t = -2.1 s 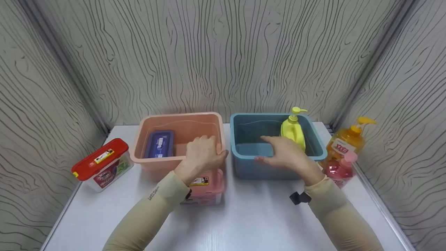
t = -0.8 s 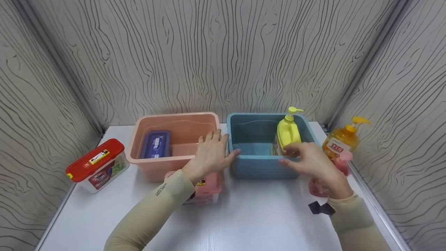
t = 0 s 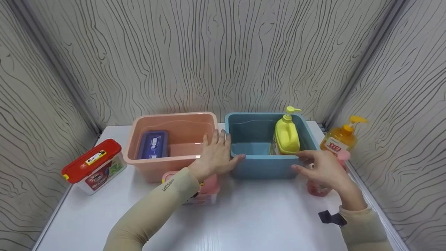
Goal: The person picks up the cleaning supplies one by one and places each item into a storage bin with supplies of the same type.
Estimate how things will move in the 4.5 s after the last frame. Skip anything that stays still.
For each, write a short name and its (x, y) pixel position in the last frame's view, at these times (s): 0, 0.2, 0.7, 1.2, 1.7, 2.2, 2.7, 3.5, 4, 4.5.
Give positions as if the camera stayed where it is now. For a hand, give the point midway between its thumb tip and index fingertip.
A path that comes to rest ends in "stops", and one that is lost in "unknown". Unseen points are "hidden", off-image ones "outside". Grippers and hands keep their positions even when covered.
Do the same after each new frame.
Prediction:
pink pump bottle of dish soap: (327, 177) (327, 177) (327, 177) (327, 177) (327, 177) (325, 172) (324, 172) (323, 173) (322, 174) (319, 169)
right hand: (299, 167) (303, 170) (315, 173) (331, 179) (348, 173) (344, 167) (340, 168) (340, 168) (340, 168) (340, 162)

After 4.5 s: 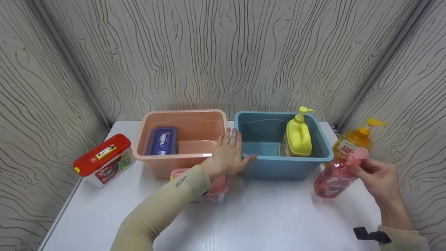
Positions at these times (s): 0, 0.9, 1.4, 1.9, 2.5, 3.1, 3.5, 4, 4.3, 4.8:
pink pump bottle of dish soap: (337, 177) (329, 162) (317, 153) (303, 142) (291, 129) (279, 129) (273, 135) (272, 141) (272, 143) (272, 146)
right hand: (354, 167) (344, 149) (330, 140) (317, 124) (303, 113) (287, 115) (279, 122) (278, 131) (278, 135) (277, 138)

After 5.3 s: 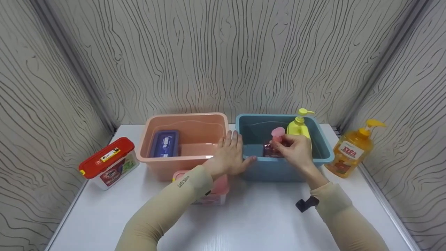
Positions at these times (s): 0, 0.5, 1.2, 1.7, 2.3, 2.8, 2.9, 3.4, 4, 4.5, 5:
right hand: (278, 147) (277, 153) (279, 154) (280, 154) (286, 152) (293, 154) (295, 154) (307, 155) (324, 155) (345, 154) (359, 152)

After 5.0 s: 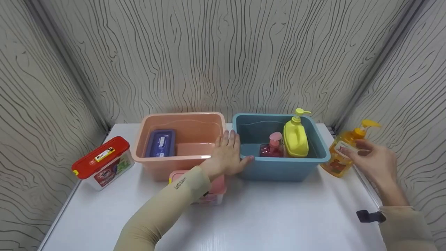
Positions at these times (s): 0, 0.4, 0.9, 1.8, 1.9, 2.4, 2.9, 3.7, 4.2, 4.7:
right hand: (354, 151) (363, 146) (367, 142) (366, 138) (365, 138) (363, 136) (362, 137) (363, 137) (365, 137) (370, 135)

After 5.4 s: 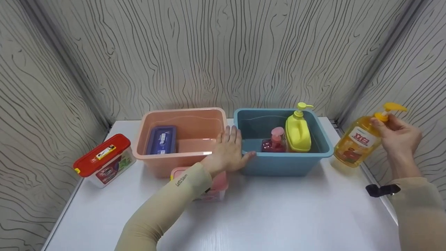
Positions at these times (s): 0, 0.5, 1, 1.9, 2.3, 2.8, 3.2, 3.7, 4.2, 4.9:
orange pump bottle of dish soap: (360, 139) (360, 135) (361, 134) (364, 142) (360, 148) (347, 150) (332, 146) (312, 136) (292, 124) (272, 116)
right hand: (382, 121) (384, 115) (385, 112) (389, 117) (383, 122) (368, 124) (349, 122) (329, 112) (308, 99) (284, 89)

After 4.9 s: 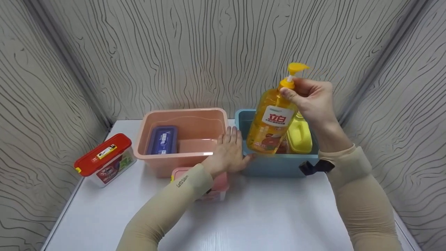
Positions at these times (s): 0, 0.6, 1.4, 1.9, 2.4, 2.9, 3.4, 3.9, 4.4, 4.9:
orange pump bottle of dish soap: (274, 118) (264, 114) (263, 113) (262, 112) (259, 121) (255, 129) (254, 131) (255, 133) (255, 135) (255, 137)
right hand: (287, 91) (278, 87) (279, 88) (277, 90) (268, 100) (260, 111) (261, 115) (260, 118) (260, 121) (261, 125)

